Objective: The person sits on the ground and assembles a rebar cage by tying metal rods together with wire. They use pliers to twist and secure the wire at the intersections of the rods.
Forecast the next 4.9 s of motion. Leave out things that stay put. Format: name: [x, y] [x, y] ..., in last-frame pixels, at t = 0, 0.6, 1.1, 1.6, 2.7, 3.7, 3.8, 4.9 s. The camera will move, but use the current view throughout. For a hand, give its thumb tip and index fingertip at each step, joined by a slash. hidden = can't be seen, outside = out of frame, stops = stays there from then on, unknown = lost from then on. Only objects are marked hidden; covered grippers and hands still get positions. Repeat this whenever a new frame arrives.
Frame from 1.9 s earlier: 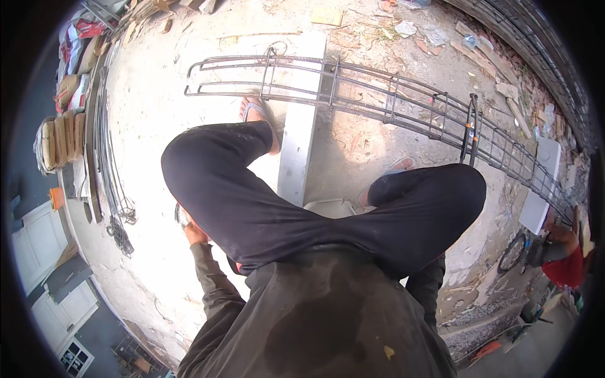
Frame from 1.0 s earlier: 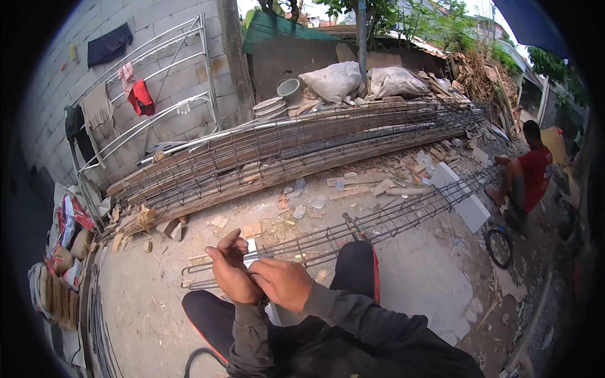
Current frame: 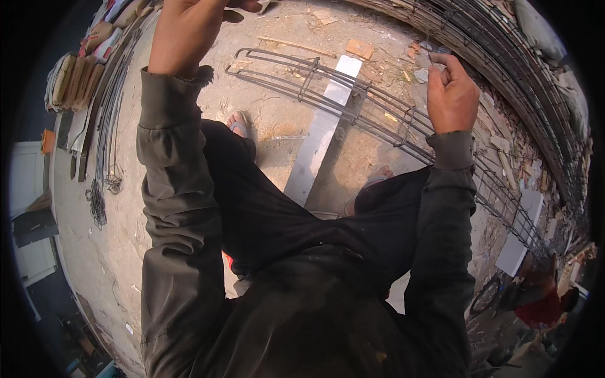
thin strand of tie wire: [428, 47] [371, 56] hidden hidden [307, 207] [336, 158] [348, 156] [306, 93]
left hand: outside [277, 31]/[273, 36] [200, 125]/[210, 103] [159, 138]/[173, 127] [284, 88]/[284, 86] [308, 101]/[302, 100] [308, 101]/[301, 99] [304, 103]/[298, 99]
right hand: [434, 70]/[434, 61] [380, 67]/[376, 62] [456, 272]/[450, 264] [224, 365]/[234, 351] [283, 147]/[282, 149] [303, 114]/[306, 114] [304, 116]/[308, 115] [308, 102]/[316, 91]

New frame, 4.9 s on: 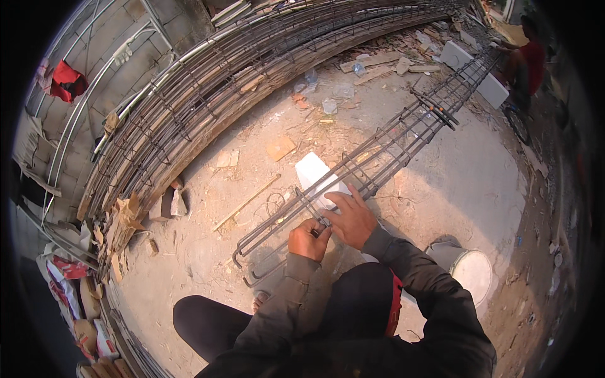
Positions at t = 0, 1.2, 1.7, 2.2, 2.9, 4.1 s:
thin strand of tie wire: [322, 221] [347, 228] [344, 227] [342, 225] [340, 223] [325, 232]
left hand: [330, 229]/[321, 232] [342, 224]/[332, 225] [337, 220]/[336, 222] [341, 218]/[335, 226] [337, 223]/[328, 229] [320, 220]/[319, 235]
right hand: [334, 224]/[328, 210] [360, 244]/[361, 238] [377, 269]/[371, 261] [345, 231]/[345, 237] [344, 223]/[348, 222] [440, 118]/[443, 110]

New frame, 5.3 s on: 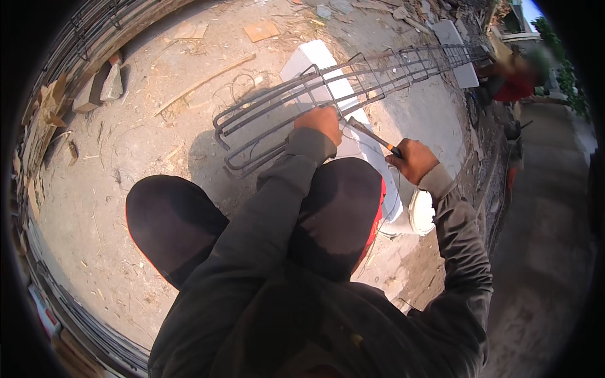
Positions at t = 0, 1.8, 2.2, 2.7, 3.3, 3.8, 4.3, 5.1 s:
long pliers with black and orange handles: [378, 140] [354, 144] [374, 143] [368, 145] [367, 155] [379, 138] [370, 161] [361, 148]
thin strand of tie wire: [355, 142] [369, 235] [343, 124] [431, 160] hidden hidden hidden [323, 74]
left hand: [338, 127]/[329, 124] [327, 125]/[326, 121] [328, 126]/[328, 120] [331, 123]/[325, 124] [329, 125]/[322, 124] [326, 127]/[316, 121] [335, 112]/[320, 110] [323, 67]/[320, 81]
right hand: [388, 160]/[402, 161] [356, 168]/[365, 158] [387, 163]/[397, 143] [378, 174]/[387, 166] [376, 165]/[365, 182] [388, 159]/[397, 143] [381, 168]/[369, 166] [387, 173]/[376, 152]

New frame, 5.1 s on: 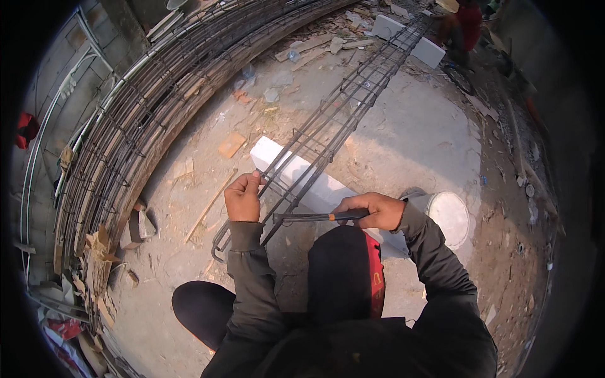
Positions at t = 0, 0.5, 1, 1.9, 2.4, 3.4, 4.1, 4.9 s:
long pliers with black and orange handles: [321, 217] [347, 99] [355, 109] stops
thin strand of tie wire: [262, 177] [305, 175] [366, 174] [256, 157] [305, 184] [291, 184] [284, 178] [277, 177]
left hand: [257, 173]/[264, 183] [157, 203]/[171, 203] [359, 181]/[360, 184] [239, 178]/[240, 173] [248, 193]/[245, 192] [272, 189]/[270, 192] [278, 182]/[279, 187] [269, 173]/[269, 183]
right hand: [358, 224]/[337, 213] [365, 121]/[362, 107] [388, 113]/[355, 109] [281, 160]/[278, 159] [315, 185]/[313, 184] [304, 189]/[302, 186] [298, 184]/[299, 179] [293, 186]/[293, 180]

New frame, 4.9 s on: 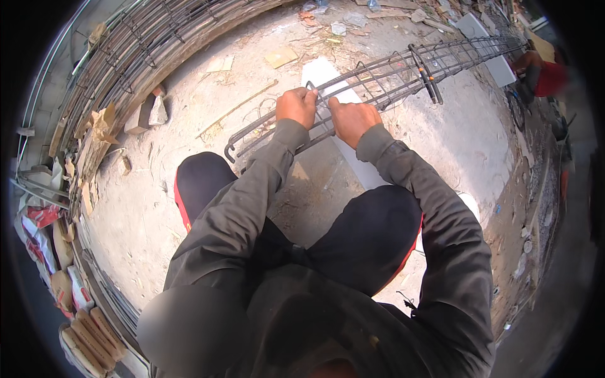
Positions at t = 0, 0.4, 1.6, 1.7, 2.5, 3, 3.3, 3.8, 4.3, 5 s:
thin strand of tie wire: [323, 99] [321, 100] [321, 99] [319, 100] [330, 102] [325, 100] [332, 99] [325, 91] [333, 134] [336, 153]
left hand: [316, 92]/[311, 102] [316, 107]/[310, 105] [322, 108]/[318, 106] [320, 107]/[317, 106] [327, 107]/[322, 108] [322, 113]/[327, 106] [325, 112]/[329, 103] [321, 117]/[330, 102] [320, 114]/[326, 104] [328, 146]/[300, 108]
right hand: [337, 113]/[339, 108] [337, 116]/[335, 107] [328, 97]/[335, 95] [325, 96]/[332, 93] [344, 113]/[340, 102] [333, 105]/[335, 97] [340, 101]/[345, 99] [336, 86]/[336, 82] [384, 60]/[379, 64] [450, 79]/[437, 81]

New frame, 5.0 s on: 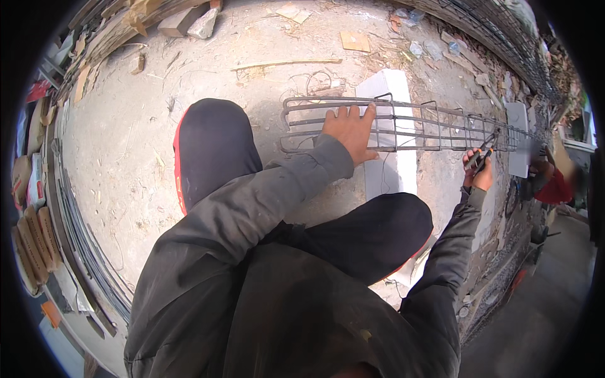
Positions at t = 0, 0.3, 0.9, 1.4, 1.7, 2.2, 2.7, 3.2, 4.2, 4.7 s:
long pliers with black and orange handles: [481, 153] [475, 150] [439, 116] [435, 111] [434, 116] [440, 132] [434, 118] [433, 120] [422, 125] [432, 118]
thin strand of tie wire: [383, 170] [383, 170] [383, 170] [382, 163] [376, 166] hidden hidden hidden [419, 162] hidden
left hand: [374, 156]/[370, 107] [376, 156]/[372, 110] [375, 154]/[369, 119] [375, 154]/[369, 121] [377, 154]/[371, 122] [376, 155]/[372, 123] [375, 153]/[371, 123] [375, 156]/[370, 121] [371, 155]/[364, 123] [372, 159]/[367, 115]
right hand: [490, 158]/[479, 152] [470, 165]/[468, 162] [459, 123]/[448, 97] [447, 121]/[445, 98] [449, 123]/[453, 107] [440, 143]/[457, 146] [448, 129]/[454, 111] [450, 126]/[448, 108] [438, 133]/[446, 136] [433, 122]/[434, 120]

